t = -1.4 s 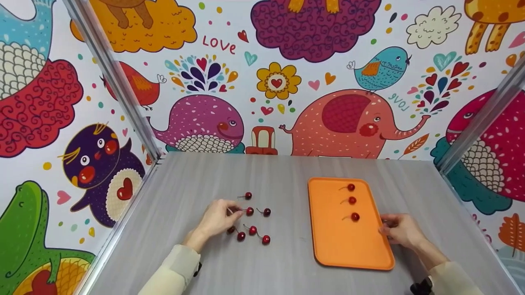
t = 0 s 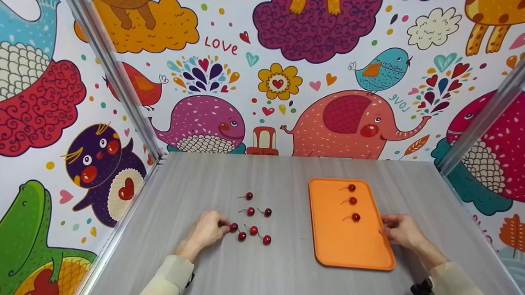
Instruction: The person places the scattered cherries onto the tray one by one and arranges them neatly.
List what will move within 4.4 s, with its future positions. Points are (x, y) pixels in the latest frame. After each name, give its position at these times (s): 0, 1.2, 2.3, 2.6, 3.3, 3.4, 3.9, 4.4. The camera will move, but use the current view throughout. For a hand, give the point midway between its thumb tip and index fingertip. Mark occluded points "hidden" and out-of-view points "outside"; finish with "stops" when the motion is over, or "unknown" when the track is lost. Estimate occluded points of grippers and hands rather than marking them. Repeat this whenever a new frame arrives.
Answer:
red cherry: (234, 227) (241, 218) (287, 204) (300, 207) (329, 216) (333, 219) (352, 229) (359, 233)
left hand: (230, 232) (235, 226) (281, 214) (294, 215) (322, 221) (326, 224) (341, 234) (350, 238)

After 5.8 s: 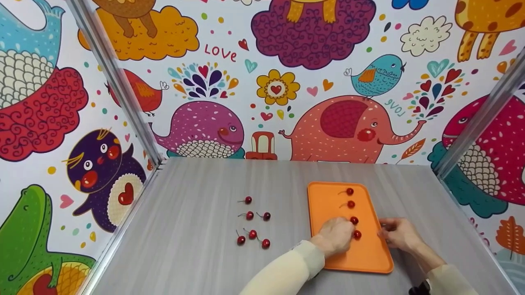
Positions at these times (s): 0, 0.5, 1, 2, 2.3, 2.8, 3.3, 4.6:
left hand: (348, 241) (347, 241) (343, 236) (316, 232) (302, 229) (282, 224) (263, 223) (239, 241)

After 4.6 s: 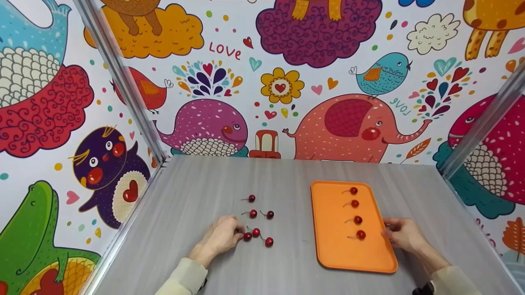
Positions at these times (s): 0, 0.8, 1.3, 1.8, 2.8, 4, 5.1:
red cherry: (247, 236) (248, 234) (249, 231) (253, 223) (304, 226) (350, 244) (366, 263)
left hand: (243, 239) (235, 242) (238, 239) (244, 230) (295, 231) (340, 249) (356, 263)

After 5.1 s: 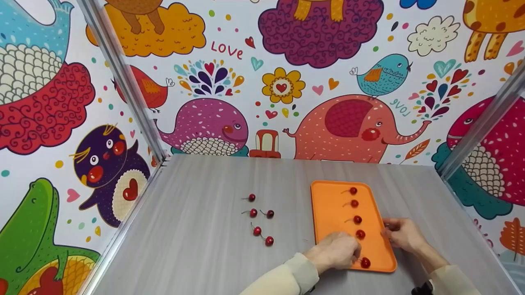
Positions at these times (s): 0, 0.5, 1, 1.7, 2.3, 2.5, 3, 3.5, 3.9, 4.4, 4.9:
red cherry: (253, 213) (253, 213) (253, 213) (253, 213) (253, 213) (253, 213) (253, 213) (253, 213) (253, 213) (256, 212) (268, 206)

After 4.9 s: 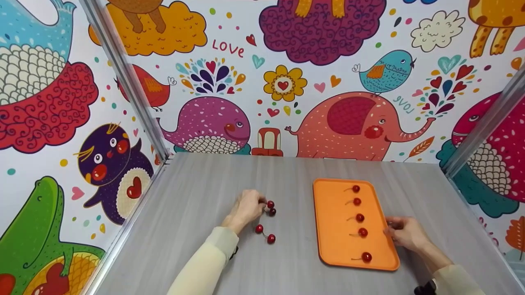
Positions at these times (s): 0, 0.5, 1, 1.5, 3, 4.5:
red cherry: (270, 204) (282, 199) (296, 198) (311, 194) (330, 189) (332, 190)
left hand: (266, 209) (278, 204) (289, 201) (304, 198) (322, 191) (306, 189)

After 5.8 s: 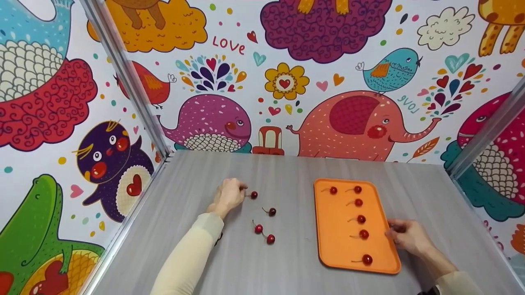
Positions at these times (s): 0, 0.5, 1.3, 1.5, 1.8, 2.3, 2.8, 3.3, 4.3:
dark red cherry: (253, 195) (253, 195) (254, 193) (255, 192) (262, 189) (279, 188) (295, 191) (310, 193) (331, 199)
left hand: (246, 193) (242, 202) (246, 197) (248, 195) (257, 193) (272, 193) (287, 195) (301, 196) (323, 201)

